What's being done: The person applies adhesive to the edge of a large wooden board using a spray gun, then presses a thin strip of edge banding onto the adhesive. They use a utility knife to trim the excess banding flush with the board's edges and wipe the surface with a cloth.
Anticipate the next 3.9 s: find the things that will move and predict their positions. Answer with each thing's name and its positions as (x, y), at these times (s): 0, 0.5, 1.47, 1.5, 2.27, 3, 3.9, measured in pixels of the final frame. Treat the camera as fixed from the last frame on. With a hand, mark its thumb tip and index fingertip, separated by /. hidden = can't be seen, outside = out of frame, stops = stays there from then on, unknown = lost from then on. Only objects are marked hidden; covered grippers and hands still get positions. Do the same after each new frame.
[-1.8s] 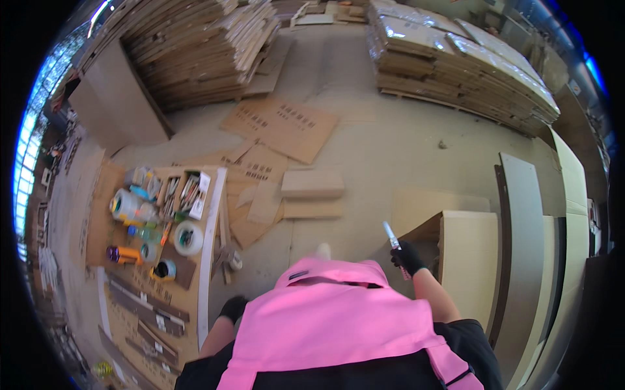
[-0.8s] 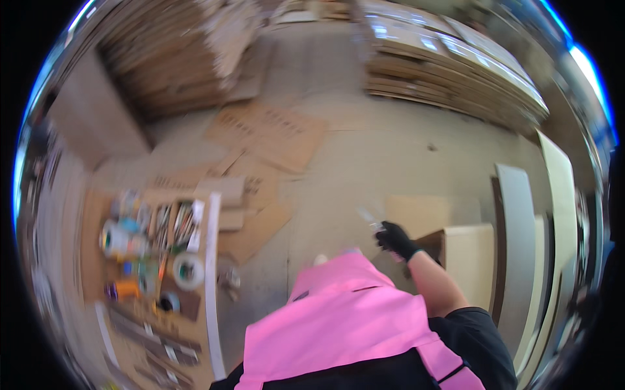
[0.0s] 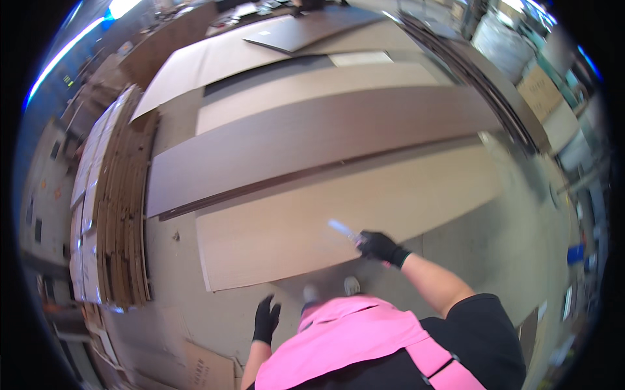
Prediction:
pink utility knife: (353, 237) outside (493, 295) (494, 289) (541, 247) (512, 128) (460, 80)
left hand: (275, 307)/(269, 297) (308, 179)/(293, 160) (404, 156)/(391, 138) (410, 152)/(396, 135) (487, 146)/(481, 129) (483, 128)/(473, 119) (459, 95)/(456, 95)
right hand: (359, 247)/(360, 246) outside (490, 304)/(490, 305) (492, 297)/(492, 298) (542, 249)/(542, 251) (513, 131)/(513, 131) (464, 81)/(463, 81)

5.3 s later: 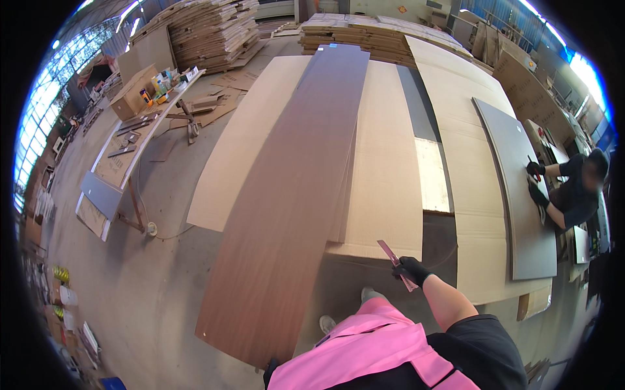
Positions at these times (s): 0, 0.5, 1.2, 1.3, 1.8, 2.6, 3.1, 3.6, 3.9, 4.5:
pink utility knife: (396, 264) (377, 159) (365, 111) (364, 110) (363, 123) (337, 241) (312, 322) (307, 373) (376, 373) outside
long brown wooden board: (298, 185) (304, 152) (301, 208) stops
left hand: (272, 354)/(269, 355) (272, 341)/(250, 338) (307, 173)/(296, 161) (307, 173)/(296, 161) (308, 170)/(297, 158) (266, 362)/(250, 352) outside (237, 380)/(221, 370) (302, 365)/(291, 344) (190, 347)/(176, 340)
right hand: (393, 273)/(394, 269) (374, 156)/(374, 163) (364, 110)/(363, 111) (364, 109)/(362, 110) (362, 123)/(360, 124) (335, 242)/(335, 239) (312, 325)/(311, 320) (310, 374)/(309, 369) (373, 373)/(371, 372) outside

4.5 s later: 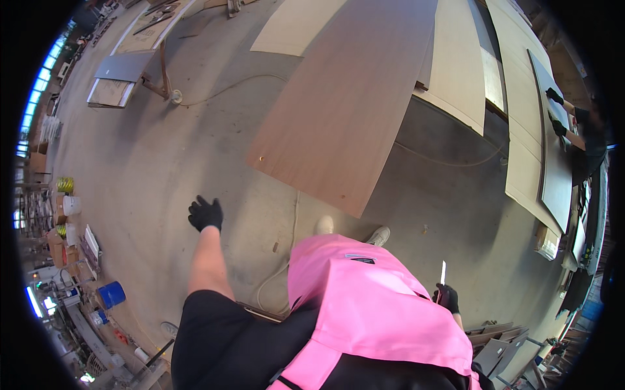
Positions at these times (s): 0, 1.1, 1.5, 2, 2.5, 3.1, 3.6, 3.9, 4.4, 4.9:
pink utility knife: (441, 282) (390, 196) (445, 214) (444, 229) (469, 240) (355, 192) (421, 203) (456, 208) (472, 216) (451, 309)
long brown wooden board: (356, 88) (382, 58) (421, 68) (428, 77) (420, 75) (343, 45) (372, 64) (397, 84) (409, 100) (407, 121)
left hand: (220, 199)/(203, 192) (281, 155)/(278, 172) (349, 195)/(341, 200) (347, 201)/(339, 205) (336, 188)/(343, 198) (266, 113)/(301, 124) (319, 169)/(326, 171) (369, 184)/(374, 191) (398, 135)/(389, 125) (453, 238)/(468, 224)
right hand: (440, 284)/(438, 285) (385, 198)/(382, 201) (436, 218)/(435, 218) (438, 232)/(437, 231) (454, 258)/(455, 256) (351, 188)/(344, 186) (413, 205)/(410, 205) (448, 210)/(447, 210) (468, 218)/(470, 217) (460, 297)/(457, 298)

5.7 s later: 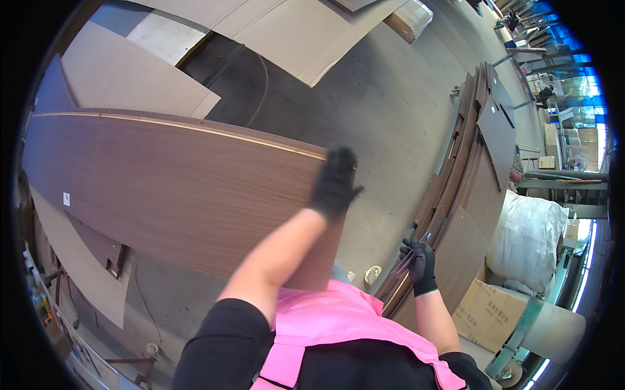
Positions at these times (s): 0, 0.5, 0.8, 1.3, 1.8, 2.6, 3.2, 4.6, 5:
pink utility knife: (410, 255) (358, 173) (342, 196) (330, 235) (327, 258) (374, 228) (411, 209) (301, 269) (266, 262)
left hand: (360, 189)/(351, 161) (266, 280)/(248, 262) (282, 311)/(261, 299) (271, 324)/(252, 316) (258, 342)/(243, 336) (245, 264)/(215, 252) (326, 216)/(318, 196) (231, 357)/(220, 348) (233, 373)/(223, 366)
right hand: (414, 239)/(410, 237) (367, 186)/(362, 165) (357, 198)/(344, 189) (345, 235)/(332, 229) (339, 266)/(327, 259) (377, 244)/(373, 224) (409, 216)/(409, 196) (305, 284)/(308, 261) (271, 276)/(271, 254)

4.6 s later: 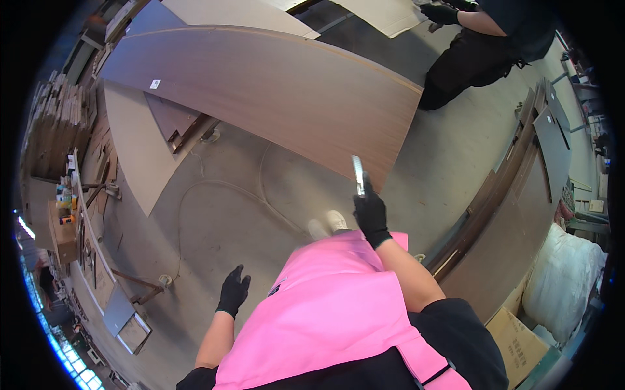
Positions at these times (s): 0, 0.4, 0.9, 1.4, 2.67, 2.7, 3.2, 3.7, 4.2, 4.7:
pink utility knife: (359, 181) (328, 165) (261, 131) (217, 109) (155, 88) (151, 87) (122, 79) (112, 78) (109, 68) (115, 87)
left hand: (247, 278)/(240, 267) (240, 301)/(233, 292) (191, 311)/(187, 306) (143, 255)/(140, 248) (93, 165)/(96, 161) (92, 164)/(95, 161) (92, 182)/(95, 181) (87, 108)/(90, 105) (88, 116)/(89, 118) (107, 60)/(110, 57)
right hand: (358, 200)/(368, 174) (328, 182)/(335, 157) (256, 133)/(263, 114) (213, 108)/(217, 90) (154, 96)/(158, 83) (150, 96)/(154, 82) (120, 86)/(124, 76) (110, 85)/(113, 77) (105, 74)/(109, 70) (111, 93)/(115, 87)

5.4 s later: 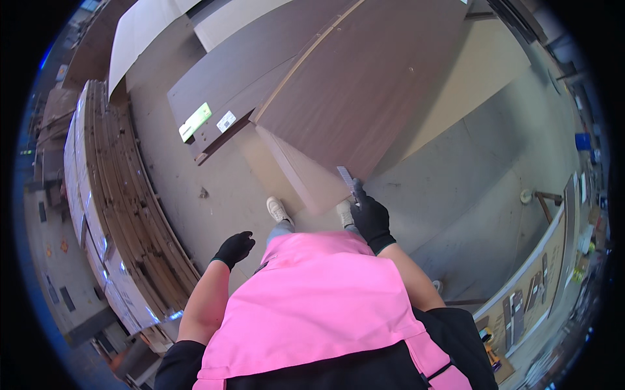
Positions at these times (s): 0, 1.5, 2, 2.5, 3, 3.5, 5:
pink utility knife: (351, 185) (283, 134) (242, 130) (345, 173) (249, 120) (439, 278) hidden
left hand: (253, 243)/(253, 234) (185, 225)/(188, 223) (189, 214)/(193, 211) (190, 219)/(193, 217) (191, 215)/(194, 206) (220, 202)/(226, 193) (344, 113)/(323, 93)
right hand: (356, 205)/(360, 181) (283, 150)/(293, 129) (247, 148)/(253, 125) (333, 188)/(350, 173) (248, 138)/(258, 120) (426, 285)/(445, 276) (436, 315)/(436, 314)

